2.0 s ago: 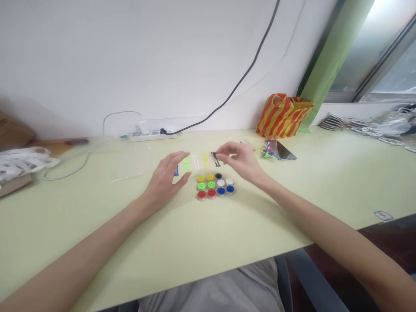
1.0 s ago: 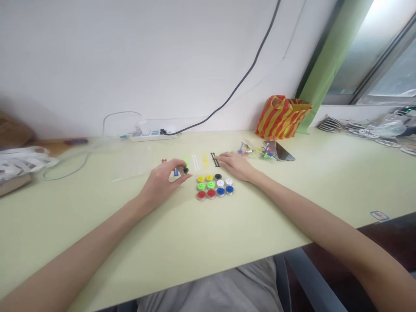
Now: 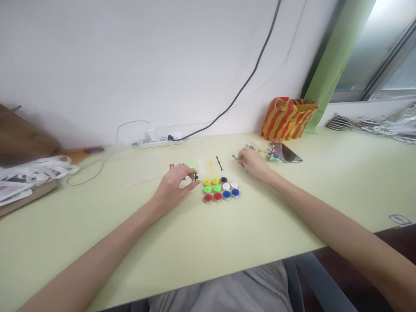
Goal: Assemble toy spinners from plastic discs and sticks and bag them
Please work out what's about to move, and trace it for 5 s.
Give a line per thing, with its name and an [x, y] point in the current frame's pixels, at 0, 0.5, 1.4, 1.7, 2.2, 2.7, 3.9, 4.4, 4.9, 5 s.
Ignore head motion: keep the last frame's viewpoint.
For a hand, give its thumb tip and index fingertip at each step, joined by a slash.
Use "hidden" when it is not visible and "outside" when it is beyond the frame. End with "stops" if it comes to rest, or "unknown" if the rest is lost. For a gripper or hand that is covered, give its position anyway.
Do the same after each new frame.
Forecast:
black plastic disc: [196, 177] [203, 181] [210, 187] [210, 190] [208, 188] hidden hidden hidden hidden hidden
black plastic stick: [239, 162] [209, 172] [197, 189] [201, 192] [206, 188] [238, 163] hidden hidden hidden hidden
yellow plastic disc: [207, 183] [207, 183] [207, 183] [207, 183] [207, 183] [207, 183] [200, 181] stops
left hand: [199, 180]/[198, 176] [207, 186]/[201, 183] [213, 191]/[207, 189] [213, 195]/[208, 197] [214, 195]/[208, 189] [193, 179]/[202, 164] [200, 184]/[205, 181] [200, 185]/[202, 183] [203, 183]/[203, 182] [204, 184]/[204, 182]
right hand: [242, 161]/[240, 163] [211, 173]/[214, 164] [211, 187]/[212, 181] [211, 190]/[213, 192] [208, 189]/[213, 187] [246, 166]/[246, 167] [222, 164]/[220, 167] [217, 162]/[215, 165] [219, 158]/[225, 157] [220, 161]/[226, 159]

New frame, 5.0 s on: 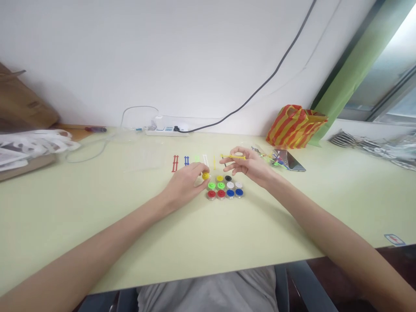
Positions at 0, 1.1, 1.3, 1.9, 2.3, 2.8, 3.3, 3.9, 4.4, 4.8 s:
yellow plastic disc: [205, 176] [211, 179] [211, 180] [213, 180] [222, 167] [257, 166] [256, 169] stops
yellow plastic stick: [235, 158] [213, 176] [209, 182] [213, 181] [229, 165] [259, 163] [257, 166] stops
green plastic disc: [211, 185] [211, 185] [211, 185] [211, 185] [211, 185] [211, 185] [211, 185] [211, 185] [205, 185] [202, 183]
left hand: [208, 179]/[208, 177] [217, 184]/[216, 183] [216, 185]/[214, 183] [218, 185]/[214, 182] [217, 185]/[214, 164] [205, 175]/[210, 160] [203, 174]/[210, 162] [203, 176]/[209, 177] [205, 183]/[204, 186] [203, 181]/[200, 187]
right hand: [228, 158]/[233, 157] [214, 179]/[215, 178] [212, 182]/[215, 179] [215, 181]/[220, 179] [226, 165]/[227, 168] [259, 166]/[263, 167] [260, 164]/[261, 167] [230, 169]/[228, 174] [233, 166]/[230, 171] [212, 157]/[209, 158]

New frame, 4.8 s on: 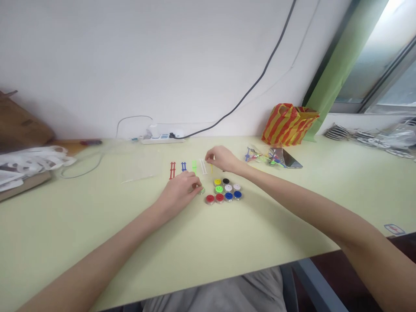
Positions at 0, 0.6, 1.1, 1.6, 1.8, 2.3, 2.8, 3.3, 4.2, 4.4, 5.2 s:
green plastic disc: [202, 189] [198, 186] [197, 182] [200, 180] [204, 182] [209, 183] [207, 183] [210, 184] [209, 182] [206, 180] [202, 180]
white plastic stick: [204, 166] [205, 167] [209, 170] [216, 174] [215, 174] [207, 181] [203, 183] [207, 181] [206, 180] [203, 178] [199, 177]
left hand: [202, 187]/[200, 193] [201, 188]/[201, 190] [199, 184]/[198, 183] [211, 183]/[204, 182] [216, 188]/[209, 182] [222, 190]/[216, 186] [219, 187]/[212, 190] [224, 192]/[218, 189] [215, 187]/[214, 184] [215, 185]/[210, 183] [213, 184]/[199, 180]
right hand: [210, 161]/[207, 163] [207, 165]/[206, 167] [225, 152]/[225, 154] [221, 173]/[219, 177] [219, 173]/[214, 177] [219, 179]/[211, 185] [213, 193]/[206, 185] [217, 183]/[208, 183] [213, 187]/[205, 181] [215, 183]/[203, 178] [218, 180]/[206, 176]

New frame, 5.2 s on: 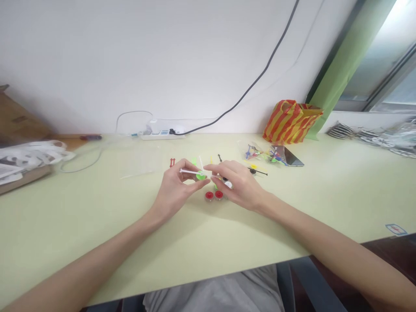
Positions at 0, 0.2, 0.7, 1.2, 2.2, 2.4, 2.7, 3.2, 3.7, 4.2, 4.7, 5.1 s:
green plastic disc: [202, 176] [200, 174] [201, 180] [208, 176] [185, 157] [176, 153] [182, 157] [182, 156] [183, 158] [184, 159] [181, 156] [178, 154]
white plastic stick: [198, 173] [198, 171] [206, 178] [217, 170] [222, 172] [229, 162] [216, 150] [203, 161] [206, 164] [206, 165] hidden hidden
left hand: [212, 181]/[198, 176] [211, 179]/[199, 174] [211, 184]/[211, 183] [213, 182]/[213, 175] [192, 160]/[186, 156] [184, 157]/[178, 154] [189, 160]/[184, 158] [189, 160]/[184, 158] [192, 161]/[186, 160] [191, 162]/[186, 160] [182, 155]/[179, 156] [185, 156]/[181, 157]
right hand: [217, 176]/[205, 172] [217, 174]/[206, 170] [205, 179]/[213, 173] [213, 175]/[217, 174] [223, 164]/[226, 171] [226, 158]/[231, 164] [209, 148]/[218, 151] [209, 157]/[202, 159] [211, 162]/[203, 164] [211, 160]/[205, 164] [199, 163]/[197, 167] [200, 166]/[199, 169]

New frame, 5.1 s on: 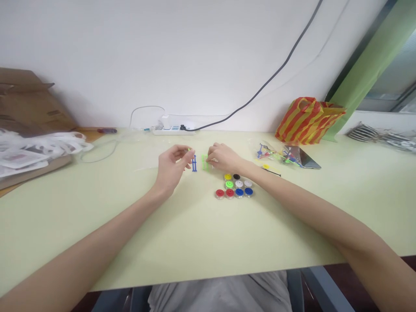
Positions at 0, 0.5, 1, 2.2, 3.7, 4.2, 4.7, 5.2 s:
green plastic disc: [190, 149] [192, 151] [186, 148] [222, 170] [218, 176] [220, 177] [219, 178] [270, 182]
green plastic stick: [207, 162] [208, 162] [212, 150] [228, 165] [219, 172] [227, 184] [226, 178] [272, 182]
left hand: [197, 151]/[192, 152] [200, 152]/[195, 153] [193, 151]/[189, 147] [229, 179]/[220, 171] [225, 183]/[217, 180] [223, 174]/[224, 174] [224, 177]/[225, 175] [211, 164]/[216, 165]
right hand: [210, 162]/[208, 165] [211, 163]/[208, 166] [216, 144]/[213, 148] [228, 170]/[228, 170] [223, 183]/[226, 192] [239, 170]/[218, 166] [225, 177]/[225, 181] [269, 180]/[273, 182]

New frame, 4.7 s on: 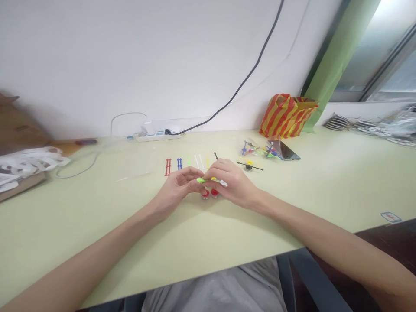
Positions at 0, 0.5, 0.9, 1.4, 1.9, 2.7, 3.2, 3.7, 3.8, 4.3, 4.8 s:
green plastic disc: [201, 180] [253, 179] [248, 176] stops
white plastic stick: [202, 160] [202, 160] [202, 160] [202, 160] [202, 160] [202, 160] [202, 163] [201, 150] [198, 147] [189, 149] [203, 154]
green plastic stick: [205, 180] [254, 179] [247, 175] stops
white plastic disc: [233, 181] [233, 181] [233, 181] [233, 181] [234, 180] [174, 158] [179, 162] [179, 161] [180, 162] [180, 164] [186, 162]
left hand: [205, 179]/[207, 177] [193, 168]/[199, 168] [195, 171]/[201, 169] [206, 183]/[207, 179] [201, 178]/[204, 177] [175, 156]/[178, 154] [185, 162]/[185, 163] [182, 160]/[182, 165] [182, 161]/[182, 166] [183, 163]/[182, 165] [189, 164]/[188, 161]
right hand: [206, 179]/[207, 183] [252, 177]/[256, 178] [250, 173]/[252, 172] [239, 170]/[237, 173] [238, 177]/[236, 181] [182, 154]/[179, 158] [204, 161]/[203, 161] [201, 148]/[201, 149] [198, 146]/[199, 146] [187, 147]/[193, 146] [206, 162]/[202, 150]

